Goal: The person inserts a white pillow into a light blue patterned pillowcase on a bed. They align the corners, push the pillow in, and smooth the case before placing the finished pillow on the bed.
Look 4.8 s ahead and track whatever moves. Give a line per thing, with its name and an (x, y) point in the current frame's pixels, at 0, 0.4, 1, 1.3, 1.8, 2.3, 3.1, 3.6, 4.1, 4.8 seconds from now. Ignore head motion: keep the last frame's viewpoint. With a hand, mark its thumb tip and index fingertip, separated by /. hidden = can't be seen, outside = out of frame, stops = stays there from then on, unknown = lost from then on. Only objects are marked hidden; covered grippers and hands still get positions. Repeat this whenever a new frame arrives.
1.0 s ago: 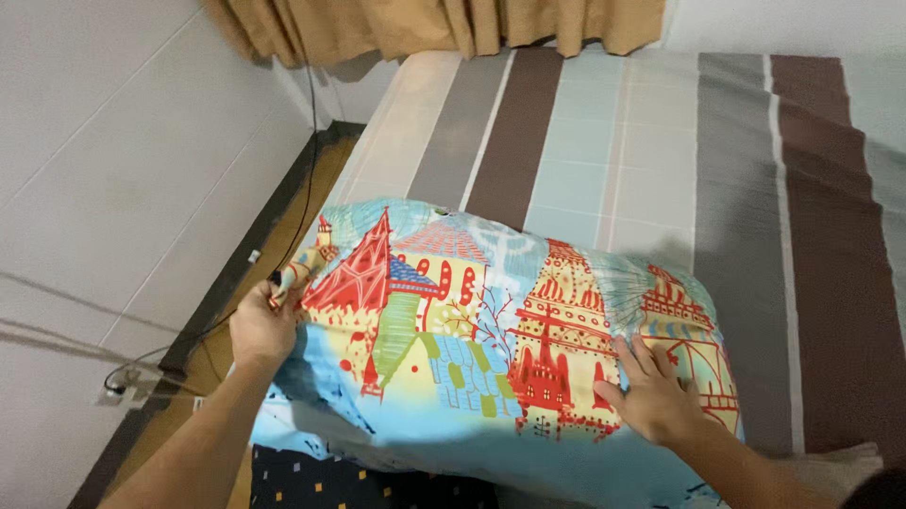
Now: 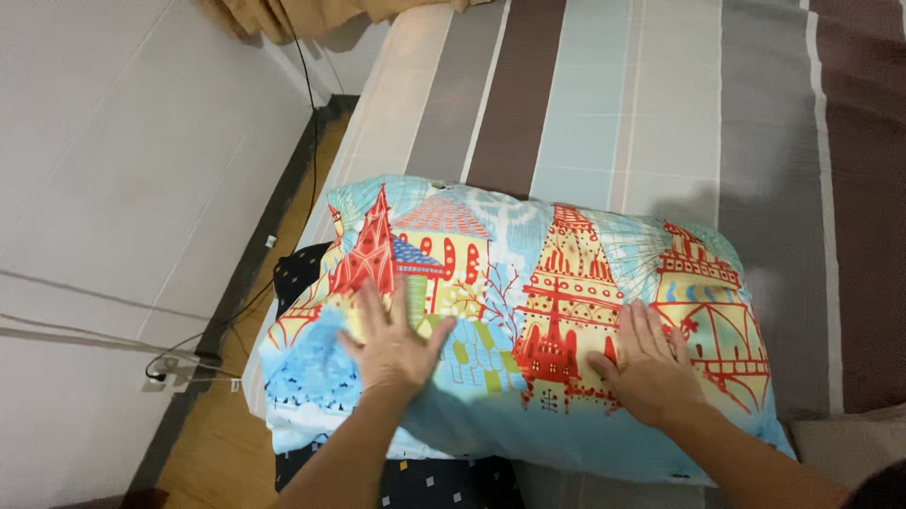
pillow in light blue castle-print pillowcase: (517, 328) (534, 345) (534, 349) (585, 324) (712, 312) outside outside outside outside outside
left hand: (455, 319)/(398, 275) (377, 343)/(315, 361) (379, 318)/(358, 336) (445, 259)/(447, 253) (650, 133)/(638, 106) unknown
right hand: (593, 353)/(628, 306) (650, 388)/(704, 346) (689, 395)/(713, 376) (727, 389)/(758, 378) (861, 419)/(862, 404) outside outside outside outside outside

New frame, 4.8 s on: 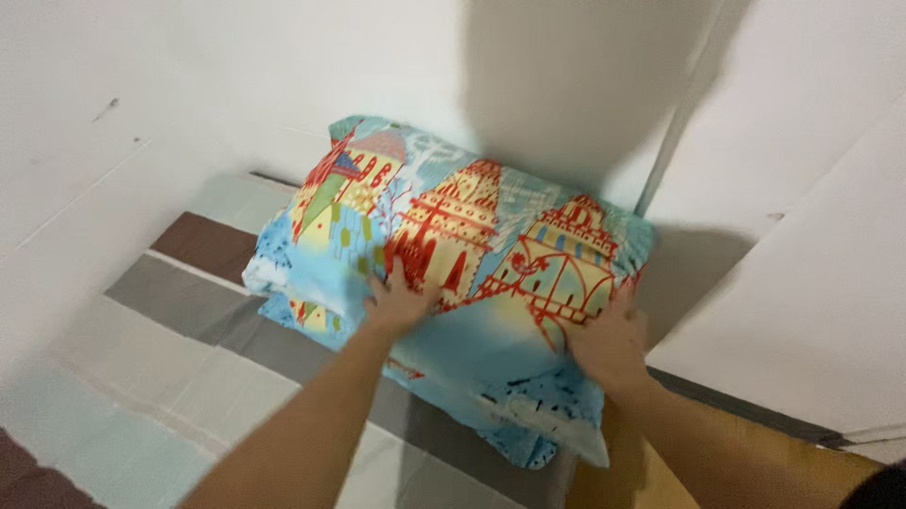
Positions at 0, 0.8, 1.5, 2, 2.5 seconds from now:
pillow in light blue castle-print pillowcase: (450, 269) (536, 208) (474, 367) stops
left hand: (439, 287)/(393, 257) (464, 255)/(440, 268) (525, 293)/(477, 277) (476, 373)/(425, 354) (465, 351)/(416, 336)
right hand: (571, 325)/(609, 305) (539, 221)/(533, 202) (533, 299)/(518, 258) (483, 371)/(467, 328) (470, 353)/(457, 311)

